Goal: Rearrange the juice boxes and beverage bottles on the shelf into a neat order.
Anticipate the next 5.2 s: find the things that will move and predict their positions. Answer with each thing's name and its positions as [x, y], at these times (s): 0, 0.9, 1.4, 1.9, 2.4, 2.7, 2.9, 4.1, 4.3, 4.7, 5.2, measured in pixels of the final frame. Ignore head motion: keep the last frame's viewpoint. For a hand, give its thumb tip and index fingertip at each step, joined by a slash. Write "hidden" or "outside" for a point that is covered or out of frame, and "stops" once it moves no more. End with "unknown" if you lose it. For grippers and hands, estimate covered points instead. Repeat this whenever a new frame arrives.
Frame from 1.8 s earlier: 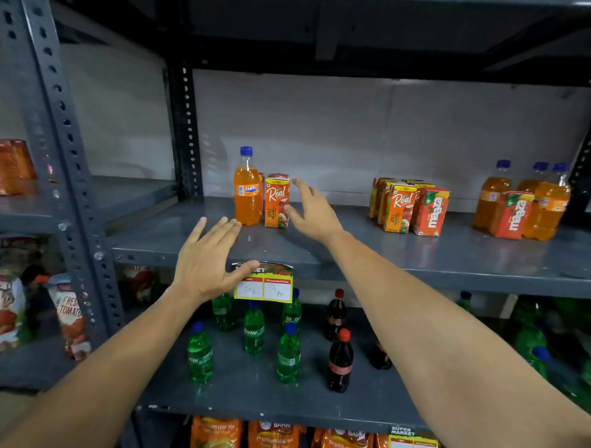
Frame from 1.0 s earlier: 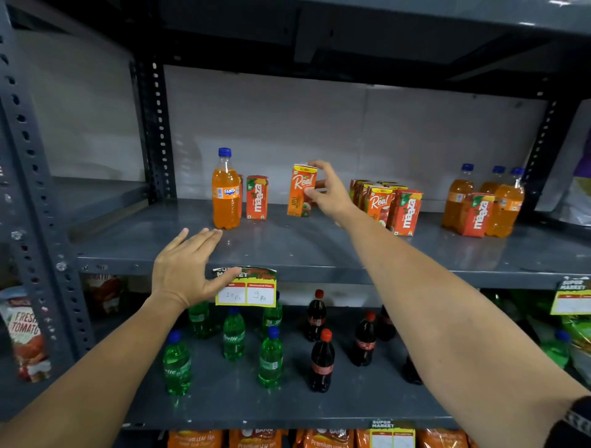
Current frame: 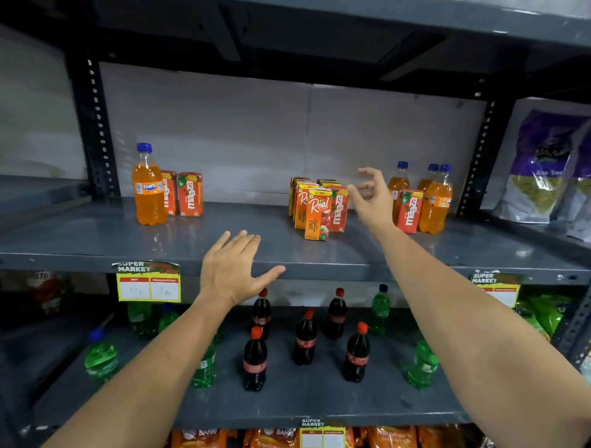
red Maaza juice carton: [338, 209] [334, 216] [210, 195] [189, 200] stops
orange Fanta bottle: [149, 187] [149, 187] [149, 187] [149, 187] [147, 187] [147, 186] [165, 189] [377, 201] stops
red Maaza juice carton: [409, 211] [409, 211] [409, 211] [409, 211] [409, 211] [409, 211] [409, 211] [409, 211] [409, 211] [410, 213] [323, 221]
left hand: [281, 263]/[251, 244] [265, 258]/[238, 227] [154, 259]/[134, 226] [145, 263]/[128, 232] [146, 263]/[129, 233] [144, 263]/[129, 238] [142, 262]/[130, 235] [360, 260]/[318, 248] [358, 259]/[319, 248] [334, 262]/[300, 248] [214, 254]/[188, 233]
right hand: [348, 186]/[360, 171] [338, 207]/[338, 191] [212, 185]/[213, 168] [189, 194]/[194, 177] [132, 165]/[161, 159] [136, 163]/[156, 163] [158, 160]/[176, 163] [377, 173]/[386, 180] [392, 164]/[399, 180] [415, 202]/[413, 191] [323, 202]/[321, 191]

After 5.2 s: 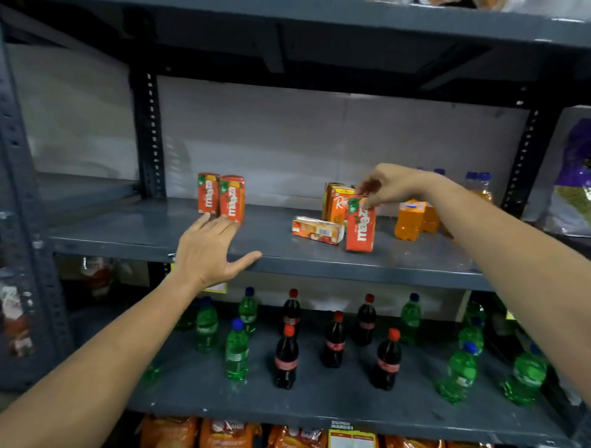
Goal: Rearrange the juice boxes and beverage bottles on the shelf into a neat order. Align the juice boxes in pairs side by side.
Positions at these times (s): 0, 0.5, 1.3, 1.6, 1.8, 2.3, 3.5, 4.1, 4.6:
Real juice carton: [317, 230] [317, 230] [317, 230] [317, 230] [312, 233] [365, 223] [371, 214] stops
red Maaza juice carton: [360, 224] [216, 200] [201, 199] stops
left hand: [258, 250]/[233, 230] [174, 251]/[156, 232] [174, 253]/[164, 226] [213, 265]/[201, 228] [265, 272]/[249, 237] [345, 259]/[315, 239] [289, 254]/[258, 231] [196, 247]/[193, 232] [197, 208]/[180, 194]
right hand: [361, 205]/[359, 196] [212, 181]/[216, 173] [226, 172]/[235, 162] [275, 222]/[284, 204] [292, 236]/[293, 228] [358, 216]/[346, 195] [346, 183]/[336, 178] [247, 194]/[254, 189] [229, 199]/[248, 189]

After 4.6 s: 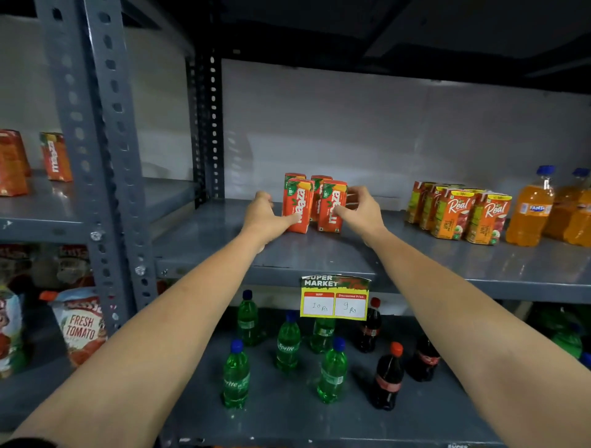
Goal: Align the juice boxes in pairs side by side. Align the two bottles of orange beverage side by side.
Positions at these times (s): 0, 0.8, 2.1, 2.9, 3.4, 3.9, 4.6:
Real juice carton: [452, 214] [452, 214] [452, 214] [448, 214] [452, 214] [453, 215] [478, 213]
left hand: [300, 216]/[272, 199] [294, 216]/[279, 205] [389, 215]/[366, 202] [458, 214]/[433, 195] [461, 213]/[442, 195] [462, 214]/[442, 196] [523, 221]/[495, 195]
right hand: [333, 204]/[347, 191] [325, 211]/[334, 199] [471, 227]/[479, 219] [495, 220]/[498, 202] [489, 219]/[489, 202] [492, 221]/[495, 203] [561, 202]/[576, 194]

